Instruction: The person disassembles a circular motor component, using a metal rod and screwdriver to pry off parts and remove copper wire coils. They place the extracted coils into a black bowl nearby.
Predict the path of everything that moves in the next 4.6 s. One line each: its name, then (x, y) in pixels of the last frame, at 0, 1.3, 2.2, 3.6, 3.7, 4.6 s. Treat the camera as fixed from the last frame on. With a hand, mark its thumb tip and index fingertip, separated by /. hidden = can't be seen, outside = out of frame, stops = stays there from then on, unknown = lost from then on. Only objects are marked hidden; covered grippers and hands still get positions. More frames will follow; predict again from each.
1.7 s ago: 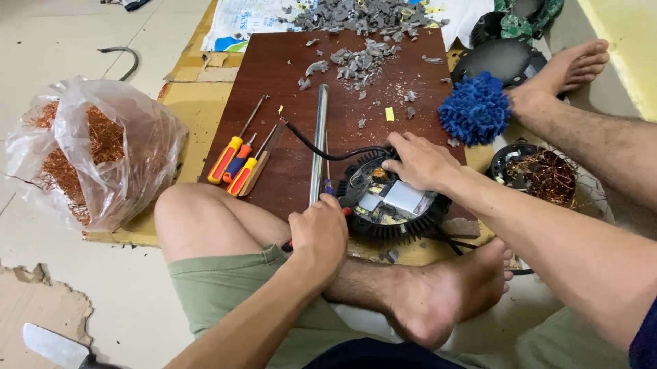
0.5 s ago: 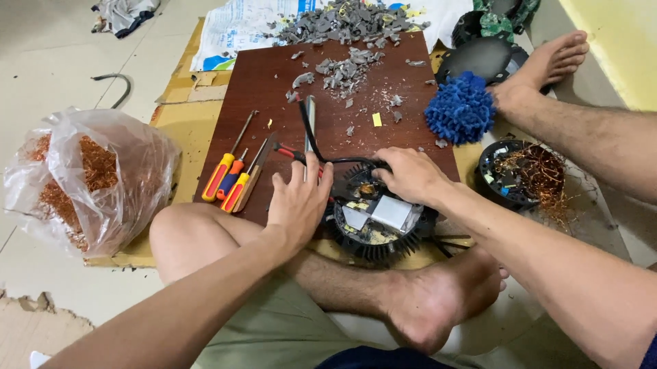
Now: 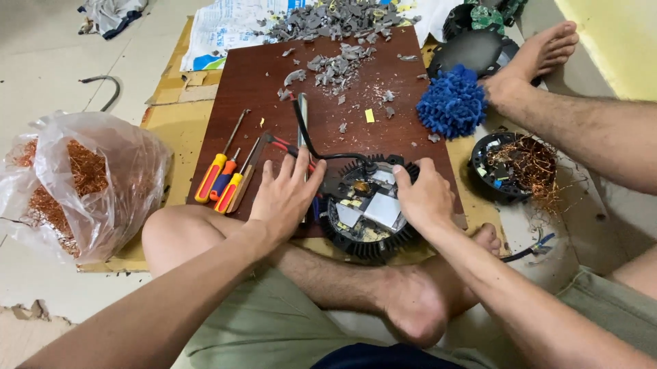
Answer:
red and black pliers: (291, 151) (293, 160) (288, 154) (275, 219) (272, 216) (294, 152)
left hand: (300, 188)/(319, 164) (315, 193)/(317, 166) (329, 188)/(318, 175) (327, 211)/(312, 198) (318, 203)/(313, 195) (335, 190)/(324, 177)
right hand: (396, 169)/(414, 168) (386, 161)/(389, 157) (395, 166)/(398, 160) (400, 166)/(405, 160) stops

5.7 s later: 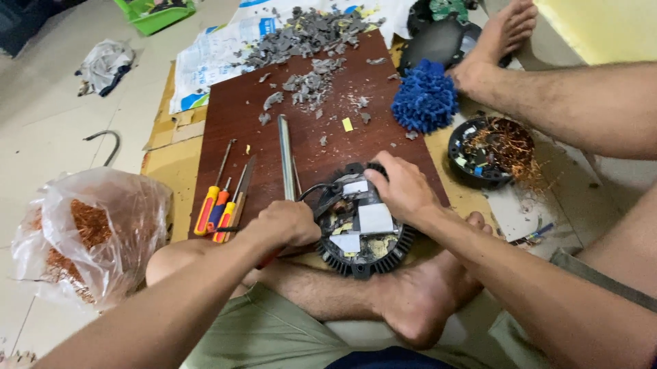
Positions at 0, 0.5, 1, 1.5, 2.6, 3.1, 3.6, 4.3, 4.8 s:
round black finned motor housing with cable: (362, 220) (359, 190) (362, 189) (360, 196) (361, 185) (359, 187) (371, 196) (370, 198) (379, 197)
red and black pliers: (303, 217) (302, 207) (264, 219) stops
thin blue-handled screwdriver: (297, 179) (297, 179) (297, 179) (297, 179) (288, 193) (291, 200) (325, 202) (337, 215) (329, 222)
left hand: (302, 229)/(294, 234) (307, 212)/(299, 209) (279, 214)/(278, 220) (273, 219)/(255, 214) (301, 209)/(294, 208) (309, 209)/(324, 205) (333, 201)/(330, 204) (359, 230)/(363, 234) (340, 227)/(355, 221)
right hand: (363, 174)/(366, 169) (386, 156)/(396, 153) (363, 168)/(355, 161) (379, 175)/(384, 165) (374, 163)/(384, 153) (348, 150)/(375, 157) (371, 146)/(375, 151) (381, 153)/(392, 155) (393, 151)/(401, 154)

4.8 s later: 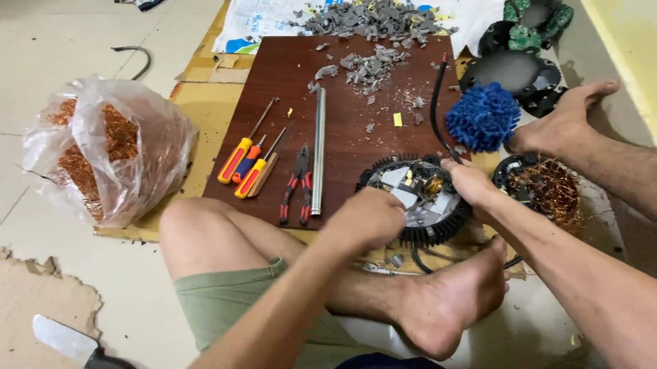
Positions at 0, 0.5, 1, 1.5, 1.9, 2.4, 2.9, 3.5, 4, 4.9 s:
round black finned motor housing with cable: (414, 199) (406, 203) (407, 204) (406, 207) (403, 206) (412, 215) (405, 205) (407, 209) (411, 210) (414, 211)
thin blue-handled screwdriver: (409, 208) (416, 215) (398, 208) (399, 219) (399, 224) (399, 230) (416, 224) (424, 231) (414, 223) (421, 223)
left hand: (398, 216)/(407, 215) (412, 243)/(409, 239) (383, 214)/(384, 227) (389, 221)/(389, 224) (406, 261)/(408, 259) (384, 234)/(394, 227) (413, 254)/(410, 252) (437, 286)/(416, 242) (398, 245)/(400, 239) (403, 236)/(405, 237)
right hand: (445, 159)/(447, 165) (440, 162)/(442, 167) (440, 165)/(443, 168) (438, 169)/(438, 172) (456, 178)/(446, 182) (454, 178)/(452, 177) (452, 175)/(452, 179) (461, 183)/(455, 184) (463, 187)/(461, 188) (463, 188)/(462, 187)

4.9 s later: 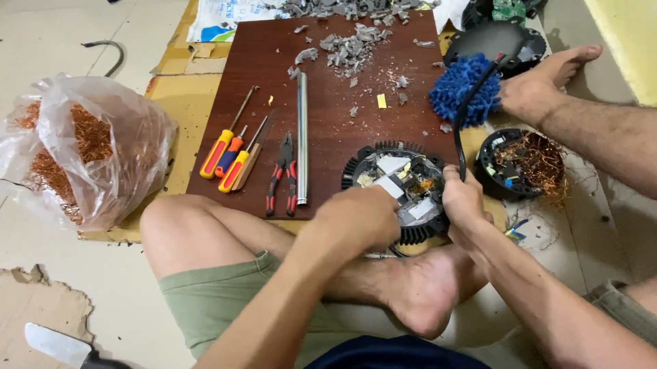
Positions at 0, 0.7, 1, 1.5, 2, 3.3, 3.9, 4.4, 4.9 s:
round black finned motor housing with cable: (399, 193) (397, 186) (398, 188) (396, 188) (394, 191) (405, 164) (405, 165) (408, 166) (412, 172)
thin blue-handled screwdriver: (401, 205) (401, 200) (409, 204) (411, 207) (394, 209) (408, 174) (406, 175) (417, 182) (426, 188)
left hand: (384, 220)/(387, 220) (383, 223)/(391, 212) (402, 240)/(402, 245) (432, 260)/(409, 220) (369, 225)/(382, 222) (405, 202)/(408, 192) (393, 204)/(398, 202) (429, 174)/(428, 179) (416, 224)/(422, 191)
right hand: (446, 166)/(446, 165) (446, 164)/(446, 167) (446, 165)/(444, 169) (449, 166)/(454, 169) (443, 165)/(446, 170) (415, 154)/(431, 119) (430, 151)/(432, 132) (429, 151)/(428, 131) (441, 151)/(440, 139)

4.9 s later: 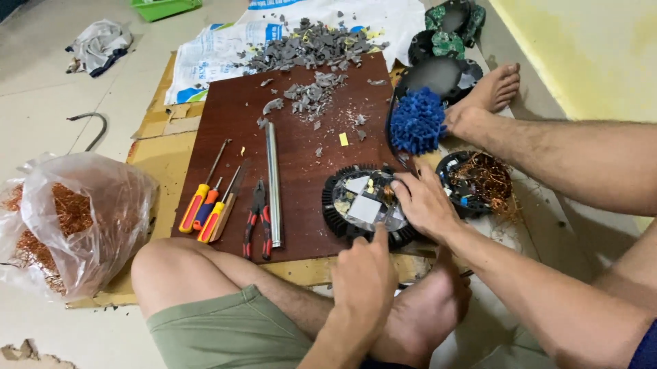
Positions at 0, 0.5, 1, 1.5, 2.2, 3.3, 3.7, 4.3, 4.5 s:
red and black pliers: (258, 217) (258, 217) (258, 217) (258, 217) (258, 217) (260, 205) (262, 213) (348, 191) (365, 197)
thin blue-handled screwdriver: (384, 219) (358, 228) (361, 234) (360, 238) (363, 236) (282, 208) stops
left hand: (375, 256)/(378, 223) (365, 261)/(369, 254) (365, 269)/(376, 268) (364, 268)/(368, 262) (369, 256)/(367, 261) (259, 212)/(257, 219) (276, 227)/(252, 225) (327, 192)/(330, 184) (345, 197)/(339, 191)
right hand: (393, 184)/(394, 171) (385, 194)/(397, 190) (390, 194)/(402, 186) (388, 207)/(391, 199) (396, 171)/(388, 173) (392, 180)/(403, 168) (378, 182)/(391, 167) (385, 179)/(388, 165) (384, 178)/(385, 163)

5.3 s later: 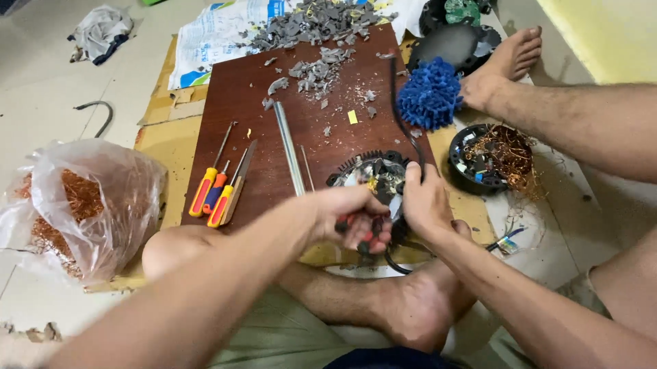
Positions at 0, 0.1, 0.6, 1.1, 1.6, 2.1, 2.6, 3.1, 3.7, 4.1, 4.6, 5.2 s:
round black finned motor housing with cable: (376, 193) (366, 197) (350, 206) stops
red and black pliers: (365, 225) (367, 218) (350, 202) (350, 198) (243, 188) (247, 205) stops
small taped copper coil: (378, 164) (375, 165) (358, 169) (378, 151) (383, 160) (361, 178) (330, 183) (340, 179) (326, 178) (347, 183) (349, 183) (359, 192)
left hand: (386, 209)/(388, 221) (398, 193)/(398, 206) (350, 217)/(343, 213) (333, 217)/(337, 203) (290, 187)/(271, 187) (363, 186)/(356, 171) (329, 189)/(322, 176) (340, 181)/(334, 169) (329, 185)/(322, 168) (348, 198)/(346, 181) (351, 194)/(348, 169) (361, 199)/(355, 186)
right hand: (414, 162)/(417, 168) (416, 168)/(414, 176) (382, 148)/(388, 143) (368, 154)/(369, 149) (389, 143)/(386, 160) (369, 173)/(366, 179) (394, 120)/(390, 141) (349, 172)/(359, 194) (403, 119)/(422, 106) (344, 187)/(357, 210) (363, 152)/(360, 169) (363, 179)/(367, 179)

